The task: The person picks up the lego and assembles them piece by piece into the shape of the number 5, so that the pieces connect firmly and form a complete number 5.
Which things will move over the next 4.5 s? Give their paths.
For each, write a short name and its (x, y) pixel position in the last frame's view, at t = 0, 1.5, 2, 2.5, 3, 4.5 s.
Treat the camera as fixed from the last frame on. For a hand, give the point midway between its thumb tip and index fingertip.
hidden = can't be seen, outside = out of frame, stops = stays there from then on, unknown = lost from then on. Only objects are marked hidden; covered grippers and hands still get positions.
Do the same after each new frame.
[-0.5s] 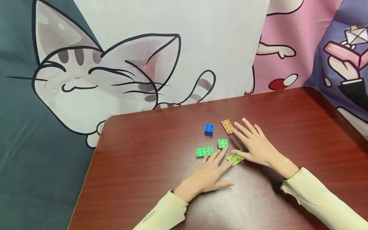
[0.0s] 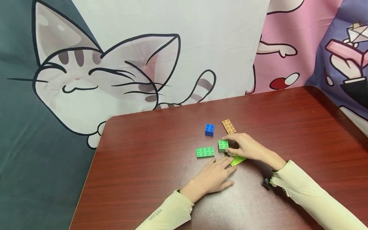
lime green flat lego plate: (237, 160) (223, 165) (220, 165) (218, 164) stops
small green square lego brick: (223, 146) (228, 158) stops
left hand: (236, 175) (218, 177) (217, 175) (225, 161) stops
right hand: (224, 145) (232, 158) stops

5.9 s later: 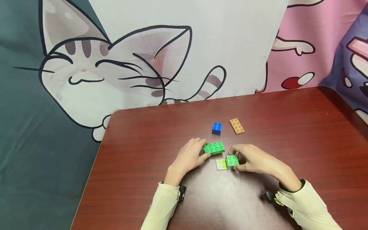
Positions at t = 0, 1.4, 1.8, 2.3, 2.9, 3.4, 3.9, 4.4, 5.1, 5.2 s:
long green lego brick: (214, 148) (227, 158) stops
left hand: (209, 150) (222, 162) (223, 163) (223, 162) (224, 162) (224, 161) (224, 162) (223, 162) stops
right hand: (233, 162) (236, 159) (238, 160) (237, 160) (237, 161) (238, 161) (239, 161) (240, 162) (243, 141) (238, 134)

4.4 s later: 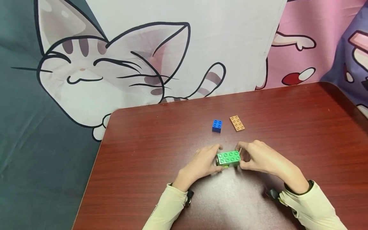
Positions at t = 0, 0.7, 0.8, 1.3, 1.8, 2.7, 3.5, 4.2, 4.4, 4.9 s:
blue square lego brick: (217, 126) (217, 126) (217, 126) (217, 125) (218, 126) (228, 132) (225, 142) (223, 153) stops
left hand: (223, 160) (222, 162) (221, 161) (219, 154) (220, 152) (217, 144) (218, 145) (219, 147) (220, 151) (219, 152)
right hand: (240, 160) (243, 138) (238, 131) (221, 126) (223, 127) (233, 131) (231, 143) (228, 153) stops

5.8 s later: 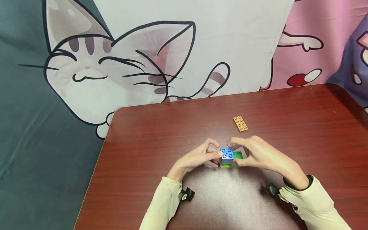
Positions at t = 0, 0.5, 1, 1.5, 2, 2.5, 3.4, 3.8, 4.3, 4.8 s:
tan flat lego plate: (240, 123) (240, 123) (240, 123) (240, 124) (240, 124) (240, 127) (239, 140) (237, 148) (234, 153) (233, 154)
right hand: (232, 157) (232, 157) (249, 132) (245, 129) (246, 130) (248, 129) (249, 142) (245, 150) (242, 156) (241, 157)

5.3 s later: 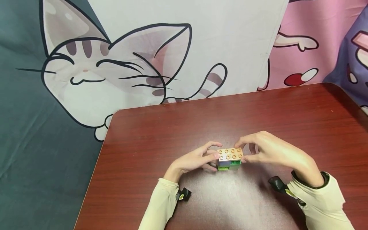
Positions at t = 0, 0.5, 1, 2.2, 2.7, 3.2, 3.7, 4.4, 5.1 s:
lime green flat lego plate: (224, 169) (224, 169) (224, 169) (224, 169) (224, 169) (224, 169) (223, 168) (227, 164) (231, 172)
small green square lego brick: hidden hidden hidden hidden hidden (235, 168) (233, 166) (232, 157) (234, 164)
long green lego brick: (234, 164) (234, 164) (234, 164) (234, 164) (234, 164) (234, 164) (231, 163) (227, 148) (227, 154)
blue square lego brick: (224, 164) (224, 164) (224, 164) (224, 164) (224, 164) (224, 164) (223, 164) (221, 140) (221, 147)
tan flat lego plate: (231, 154) (231, 154) (231, 154) (231, 154) (231, 155) (231, 155) (228, 151) (226, 131) (224, 139)
left hand: (221, 152) (221, 153) (220, 152) (219, 151) (219, 152) (215, 150) (221, 168) (221, 148) (221, 155)
right hand: (238, 157) (239, 157) (240, 156) (240, 157) (239, 156) (248, 157) (241, 170) (234, 151) (233, 156)

